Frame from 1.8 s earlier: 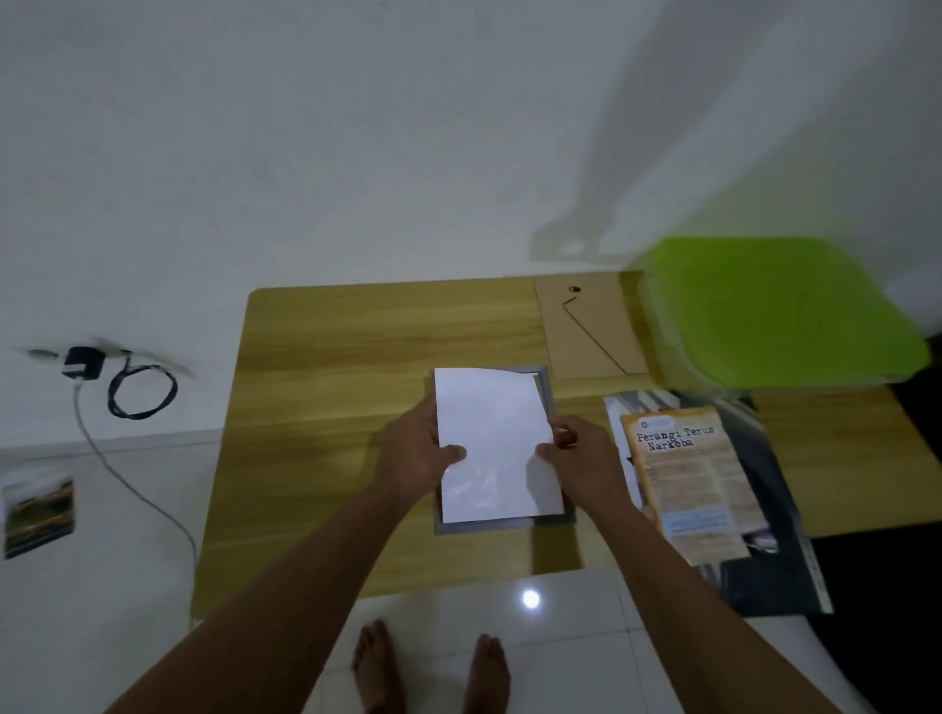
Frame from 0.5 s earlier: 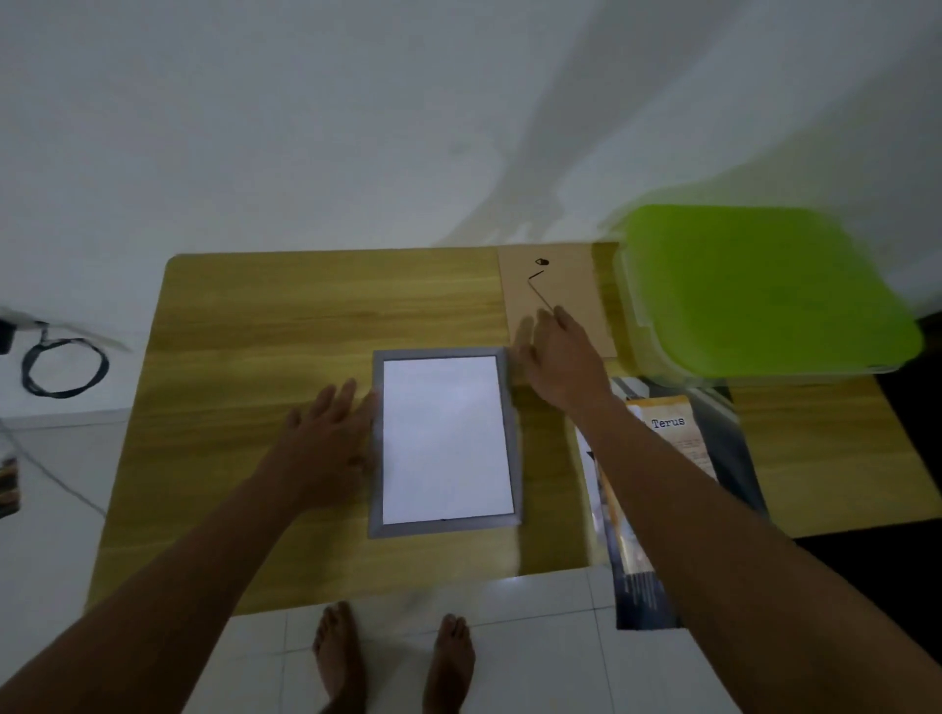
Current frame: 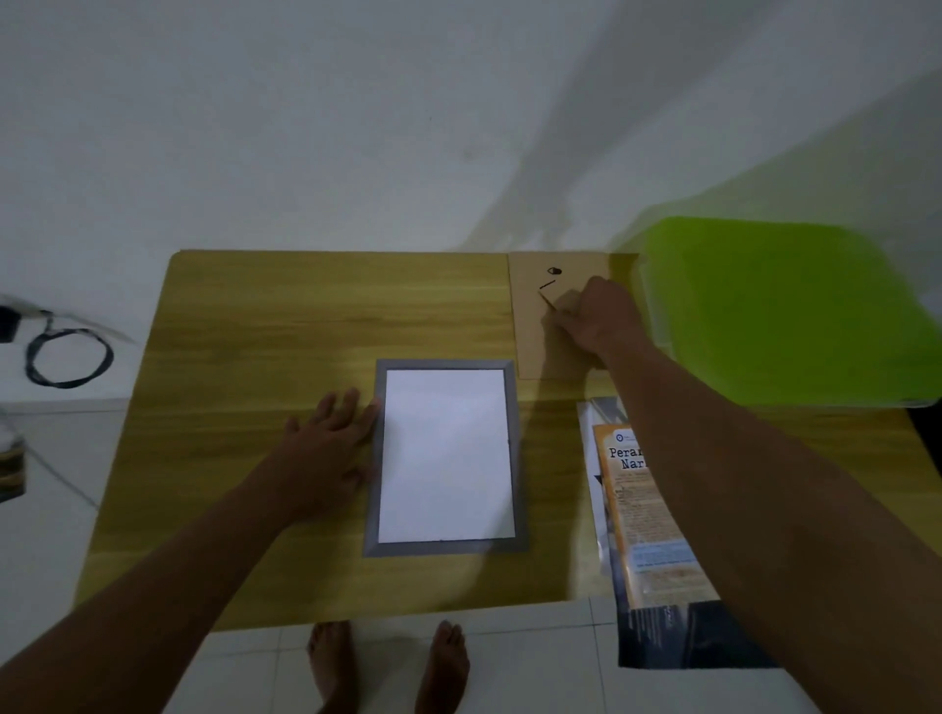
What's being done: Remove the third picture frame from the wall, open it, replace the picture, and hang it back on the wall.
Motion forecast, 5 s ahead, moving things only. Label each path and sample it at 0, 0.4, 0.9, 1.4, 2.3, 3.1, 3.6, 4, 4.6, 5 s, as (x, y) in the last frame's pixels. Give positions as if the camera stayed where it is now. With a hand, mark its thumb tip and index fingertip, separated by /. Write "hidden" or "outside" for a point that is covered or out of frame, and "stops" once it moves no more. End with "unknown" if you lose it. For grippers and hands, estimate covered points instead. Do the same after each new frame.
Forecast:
brown frame backing board: (565, 314) (556, 287) (446, 449) stops
left hand: (366, 466)/(375, 394) (365, 468)/(376, 397) (376, 467)/(373, 394) (379, 466)/(375, 395) (379, 466)/(375, 394) (380, 466)/(376, 395) (380, 509)/(373, 397) stops
right hand: (559, 308)/(590, 297) (552, 284)/(590, 269) (437, 441)/(476, 422) (441, 446)/(472, 429) (434, 533)/(458, 444) (433, 526)/(457, 440) (387, 438)/(445, 391) (377, 447)/(447, 383) (379, 444)/(448, 381) (385, 447)/(448, 382)

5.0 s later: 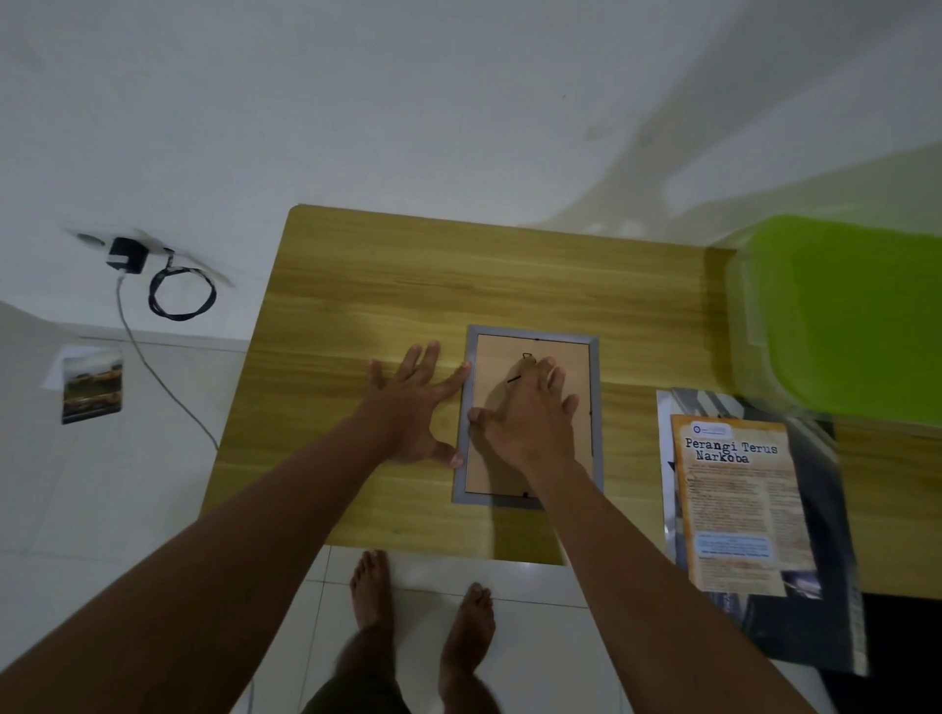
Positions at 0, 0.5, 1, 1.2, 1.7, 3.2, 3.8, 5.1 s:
small white picture frame: (530, 417) (530, 417) (530, 417) (530, 417) (530, 417) (529, 416) (551, 381) outside
brown frame backing board: (530, 417) (530, 417) (530, 417) (530, 417) (530, 417) (528, 415) (550, 379) hidden
left hand: (464, 462)/(466, 359) (464, 464)/(466, 359) (464, 463)/(466, 360) (463, 462)/(465, 360) (465, 462)/(467, 358) (472, 448)/(460, 406) (482, 428)/(469, 344) unknown
right hand: (473, 407)/(536, 355) (535, 387)/(545, 344) (540, 389)/(535, 343) (539, 390)/(534, 348) (559, 427)/(593, 390) (563, 446)/(593, 417) (604, 416)/(632, 371) unknown

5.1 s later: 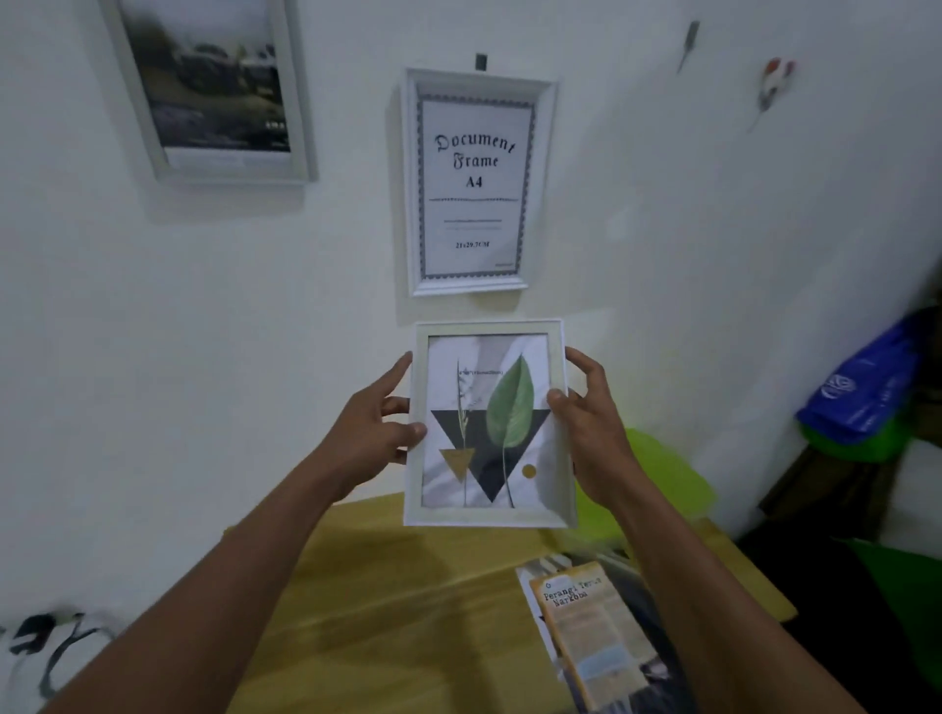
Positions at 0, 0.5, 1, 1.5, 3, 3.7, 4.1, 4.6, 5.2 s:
small white picture frame: (489, 423) (635, 262) (698, 150) (683, 118) stops
leaf print with white back: (487, 421) (631, 264) (695, 151) (679, 119) stops
left hand: (421, 429)/(412, 351) (577, 257)/(579, 174) (654, 154)/(661, 76) (643, 119)/(652, 47) (652, 117)/(645, 48) (653, 118)/(644, 52) (655, 117)/(650, 53) (640, 121)/(647, 56) (644, 122)/(653, 55)
right hand: (551, 392)/(557, 350) (680, 269)/(720, 198) (732, 157)/(771, 90) (711, 124)/(752, 61) (712, 123)/(746, 72) (714, 119)/(748, 71) stops

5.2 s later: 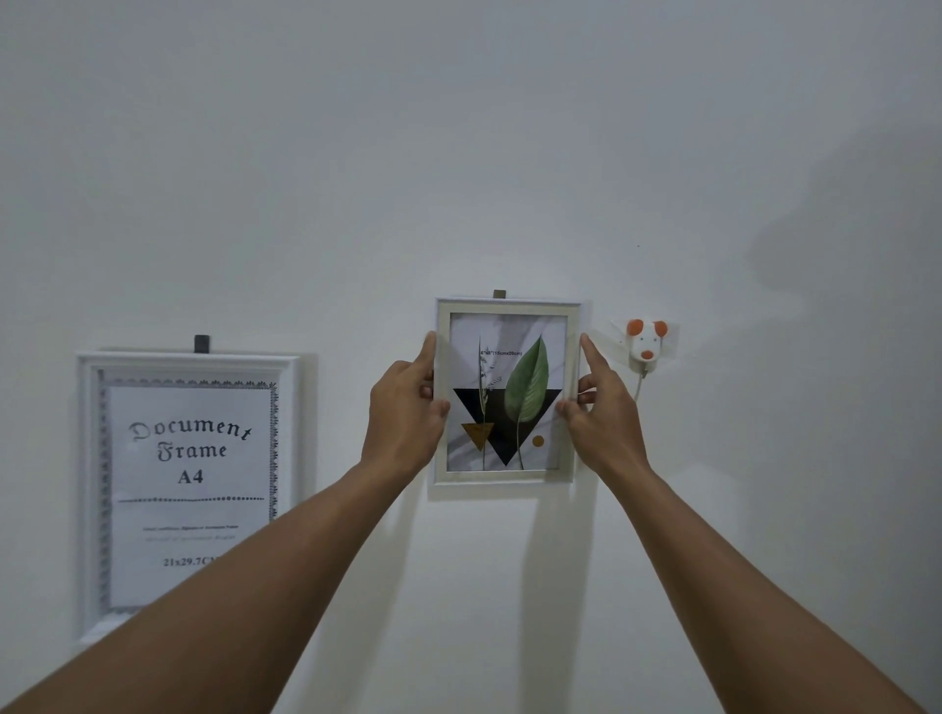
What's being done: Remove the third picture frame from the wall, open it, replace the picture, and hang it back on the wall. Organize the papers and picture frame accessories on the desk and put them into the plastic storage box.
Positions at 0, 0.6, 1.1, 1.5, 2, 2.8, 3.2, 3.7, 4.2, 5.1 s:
left hand: (442, 399)/(431, 326) (441, 400)/(431, 325) (442, 390)/(432, 323) (438, 392)/(425, 328) (444, 398)/(428, 324) (433, 402)/(400, 358) outside/(367, 679) outside outside outside
right hand: (566, 395)/(588, 331) (561, 403)/(585, 337) (557, 394)/(583, 332) (558, 387)/(583, 326) (556, 388)/(584, 330) (575, 423)/(596, 391) outside/(571, 693) outside outside outside

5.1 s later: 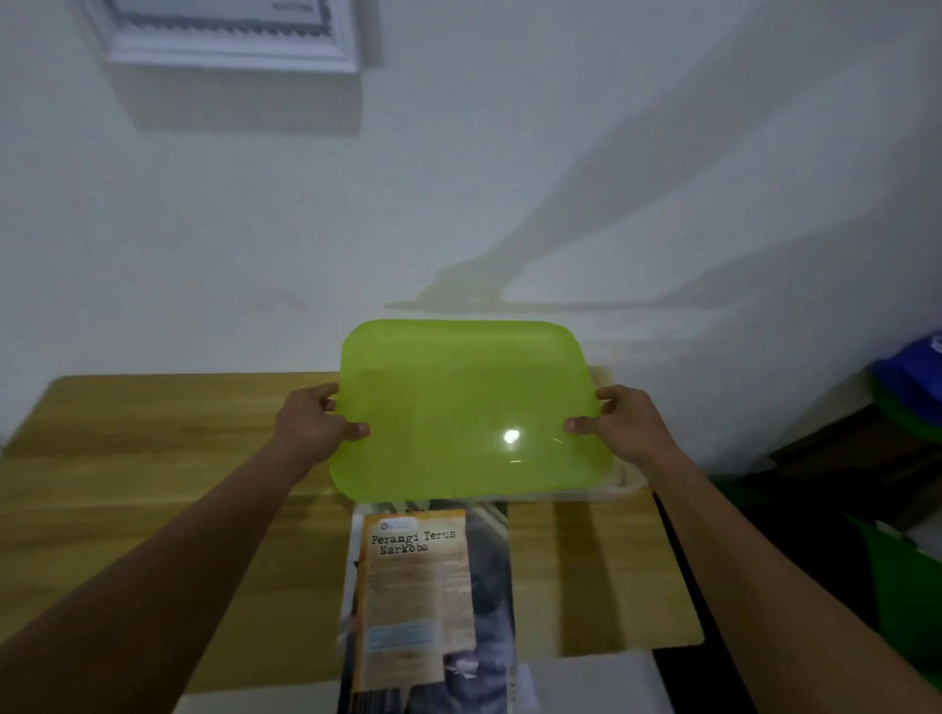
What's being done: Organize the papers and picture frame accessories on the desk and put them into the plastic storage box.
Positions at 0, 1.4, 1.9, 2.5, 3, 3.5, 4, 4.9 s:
green plastic box lid: (468, 409) (183, 452) stops
stack of papers and brochures: (430, 611) (430, 611) (430, 611) (410, 626) (415, 621) (399, 630) (379, 632) (373, 672)
left hand: (370, 433)/(338, 389) (70, 471)/(51, 443) (275, 563)/(270, 525) (368, 631)/(361, 609) (363, 623)/(336, 576) (341, 624)/(348, 602) (324, 635)/(331, 599) (317, 662)/(321, 578)
right hand: (563, 425)/(595, 395) (248, 466)/(289, 435) (355, 546)/(386, 522) (455, 638)/(479, 595) (451, 637)/(483, 586) (439, 614)/(476, 585) (419, 605)/(457, 563) (430, 655)/(492, 556)

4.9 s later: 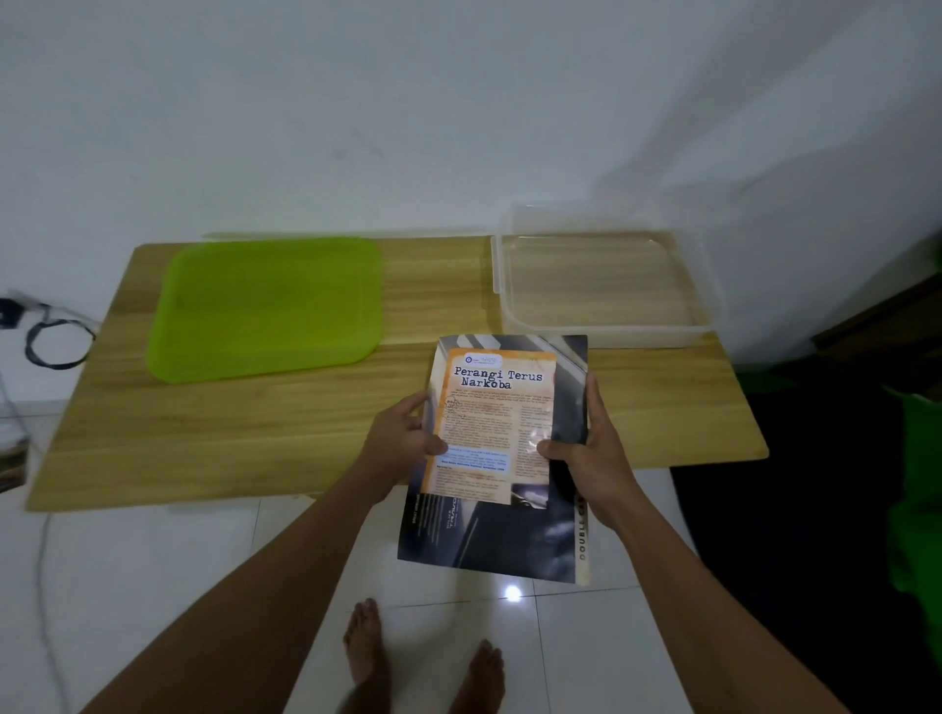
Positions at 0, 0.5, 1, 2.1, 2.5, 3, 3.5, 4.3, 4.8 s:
stack of papers and brochures: (500, 453) (534, 388) (595, 316) (588, 283) (584, 299) (590, 301) (608, 294) stops
left hand: (444, 455)/(432, 397) (473, 385)/(448, 299) (545, 310)/(505, 246) (564, 330)/(499, 258) (555, 329)/(502, 256) (560, 310)/(503, 246) (353, 282)/(318, 268) (175, 330)/(157, 321) (145, 354)/(129, 312)
right hand: (541, 450)/(592, 372) (583, 391)/(645, 305) (653, 291)/(685, 206) (601, 219)/(553, 197) (587, 238)/(549, 212) (589, 245)/(574, 233) (437, 244)/(446, 232) (350, 321)/(358, 300) (354, 343)/(370, 301)

